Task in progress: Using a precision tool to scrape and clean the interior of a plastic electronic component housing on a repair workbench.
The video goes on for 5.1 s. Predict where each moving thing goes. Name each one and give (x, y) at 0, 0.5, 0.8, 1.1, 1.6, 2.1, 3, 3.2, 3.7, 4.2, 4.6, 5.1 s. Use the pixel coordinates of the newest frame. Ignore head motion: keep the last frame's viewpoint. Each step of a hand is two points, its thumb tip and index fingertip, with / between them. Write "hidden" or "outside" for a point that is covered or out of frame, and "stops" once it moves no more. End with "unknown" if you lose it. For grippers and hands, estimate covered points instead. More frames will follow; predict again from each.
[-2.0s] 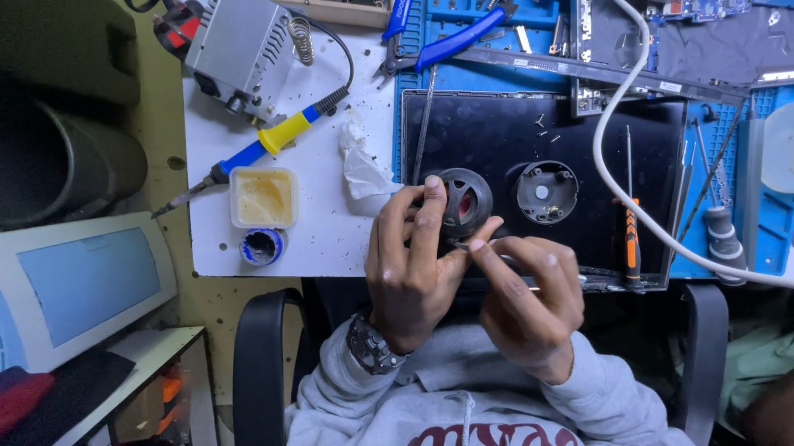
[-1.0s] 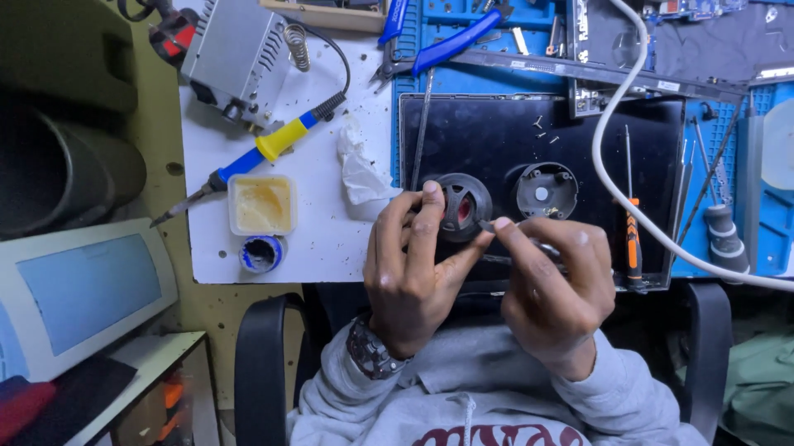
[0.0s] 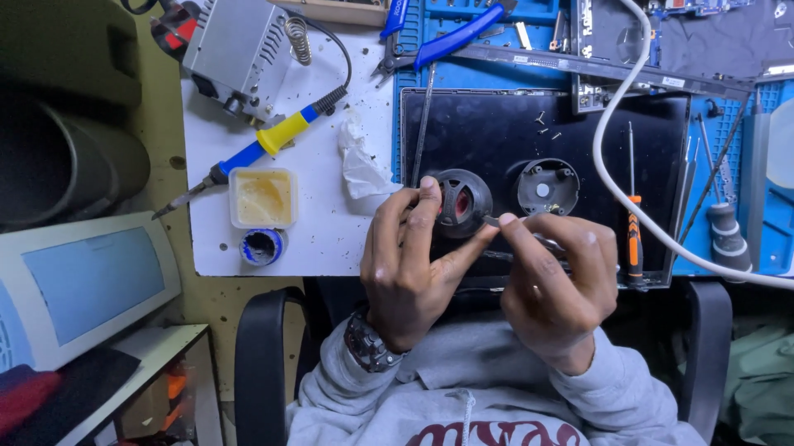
precision craft knife: (546, 244) (545, 240) (570, 225) (563, 204) (546, 216) (554, 206) (560, 209) (549, 213) (551, 214) (560, 215) (556, 229) (543, 242)
left hand: (493, 217)/(431, 186) (498, 225)/(432, 194) (492, 237)/(438, 180) (480, 244)/(453, 178) (477, 241)/(446, 177) (482, 240)/(446, 173) (484, 242)/(445, 173) (484, 241)/(442, 173) (486, 243)/(443, 175) (488, 241)/(443, 175) (486, 238)/(441, 174) (479, 232)/(442, 174)
right hand: (543, 231)/(506, 216) (532, 227)/(506, 216) (559, 216)/(527, 208) (546, 197)/(518, 195) (537, 216)/(503, 210) (546, 204)/(514, 196) (561, 213)/(519, 201) (551, 236)/(502, 205) (552, 228)/(507, 200) (557, 219)/(509, 199) (548, 243)/(507, 215) (534, 242)/(485, 232)

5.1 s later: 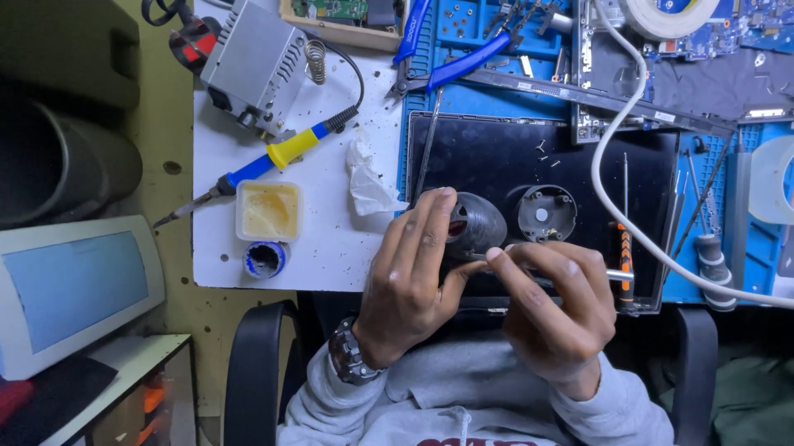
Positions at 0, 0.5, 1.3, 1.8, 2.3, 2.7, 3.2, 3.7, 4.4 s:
precision craft knife: (548, 265) (542, 266) (564, 254) (569, 255) (565, 247) (569, 233) (566, 224) (570, 230) (534, 275)
left hand: (484, 253)/(450, 195) (483, 253)/(447, 196) (490, 251)/(450, 196) (490, 252)/(450, 196) (494, 257)/(447, 194) (499, 264)/(450, 196) (498, 267)/(449, 197) (495, 268)/(456, 205) (489, 257)/(462, 209)
right hand: (539, 265)/(492, 253) (523, 273)/(487, 254) (559, 248)/(506, 235) (553, 252)/(506, 236) (560, 246)/(509, 238) (562, 239)/(517, 224) (567, 229)/(522, 212) (552, 218)/(525, 218) (528, 258)/(516, 247)

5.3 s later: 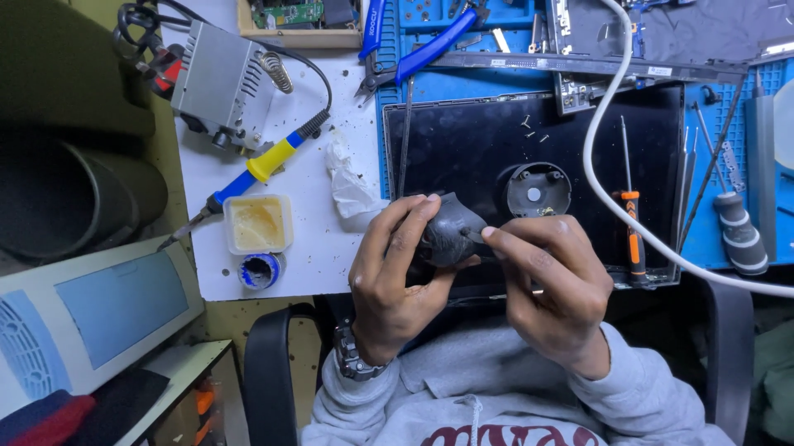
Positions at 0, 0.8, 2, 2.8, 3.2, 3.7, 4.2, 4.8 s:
black rounded plastic housing with red insert: (450, 230) (451, 228) (463, 216) (473, 214) stops
precision craft knife: (509, 263) (508, 261) (620, 303) (604, 324) (554, 328) (548, 360) (549, 348) (566, 330)
crumpled white tissue: (349, 186) (349, 186) (349, 186) (401, 230) (483, 276) (482, 310) (478, 308) (443, 282)
left hand: (476, 249)/(434, 204) (479, 246)/(433, 201) (484, 258)/(477, 201) (406, 265)/(369, 218) (481, 317)/(460, 291) (505, 328)/(457, 296) (492, 328)/(423, 329) (462, 300)/(425, 255)
right hand: (513, 242)/(488, 233) (521, 245)/(492, 233) (603, 284)/(607, 270) (580, 314)/(579, 298) (530, 320)/(535, 299) (508, 342)/(507, 341) (518, 346)/(513, 334) (571, 327)/(531, 307)

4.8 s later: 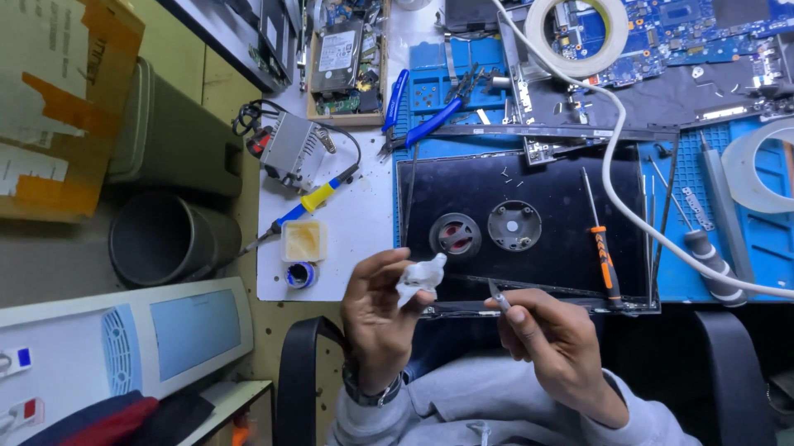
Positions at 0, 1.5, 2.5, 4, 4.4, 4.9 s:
black rounded plastic housing with red insert: (455, 237) (455, 237) (455, 237) (442, 255) (436, 249) (434, 241)
precision craft knife: (514, 318) (499, 332) (562, 289) (527, 269) (501, 260) (492, 244)
crumpled white tissue: (421, 278) (449, 303) (385, 218) stops
left hand: (435, 292)/(405, 253) (460, 318)/(448, 289) (405, 238)/(389, 213) (466, 272)/(439, 230) (464, 270)/(426, 227) (454, 249)/(427, 220)
right hand: (514, 314)/(489, 302) (479, 321)/(468, 324) (553, 281)/(553, 277) (508, 264)/(499, 252) (487, 259)/(475, 242) (496, 249)/(459, 242)

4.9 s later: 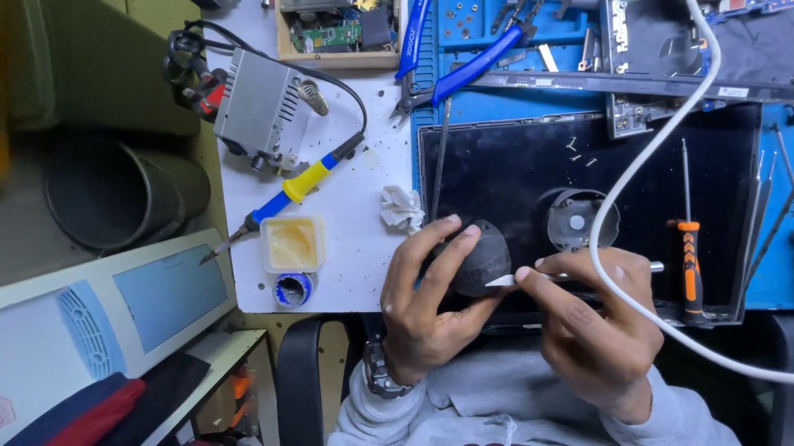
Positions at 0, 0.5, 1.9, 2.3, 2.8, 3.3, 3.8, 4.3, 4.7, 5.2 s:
precision craft knife: (571, 275) (574, 261) (599, 270) (597, 276) (576, 272) (580, 279) (578, 273) (574, 282) (575, 280) (574, 268)
left hand: (506, 270)/(473, 236) (511, 270)/(473, 235) (441, 300)/(413, 291) (526, 294)/(476, 231) (512, 280)/(480, 235) (513, 284)/(477, 234) (509, 283)/(477, 235) (512, 286)/(477, 237) stops
right hand: (571, 277)/(522, 270) (576, 268)/(525, 254) (562, 261)/(545, 265) (568, 265)/(541, 269) (568, 271)/(522, 261) (572, 283)/(524, 269) (568, 276)/(524, 260) (553, 293)/(514, 268) (556, 291)/(513, 268) (564, 266)/(518, 254)

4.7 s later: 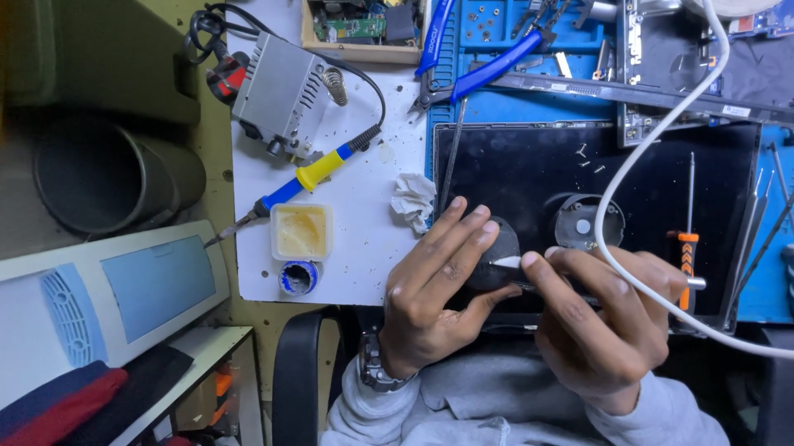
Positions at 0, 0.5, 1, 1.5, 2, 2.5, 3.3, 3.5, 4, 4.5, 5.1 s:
black rounded plastic housing with red insert: (494, 254) (493, 254) (499, 261) (491, 259) (485, 268) (484, 249) (489, 251) (494, 251) (487, 249) stops
precision craft knife: (589, 273) (587, 262) (593, 270) (599, 275) (585, 250) (584, 273) (589, 251) (581, 265) (581, 262) (582, 275) (588, 285)
left hand: (519, 280)/(492, 229) (523, 282)/(489, 231) (521, 305)/(478, 245) (513, 296)/(483, 224) (490, 303)/(485, 240) (489, 283)/(455, 223) (476, 280)/(468, 250) (471, 283)/(474, 239) (507, 268)/(470, 225) (503, 269)/(465, 228) (505, 272)/(465, 233)
right hand: (570, 282)/(527, 259) (577, 259)/(532, 246) (588, 276)/(542, 258) (581, 273)/(538, 273) (559, 257)/(519, 263) (587, 269)/(528, 272) (605, 262)/(544, 232) (558, 239)/(535, 236) (546, 243)/(543, 242) (571, 265)/(533, 269) (555, 268)/(552, 270)

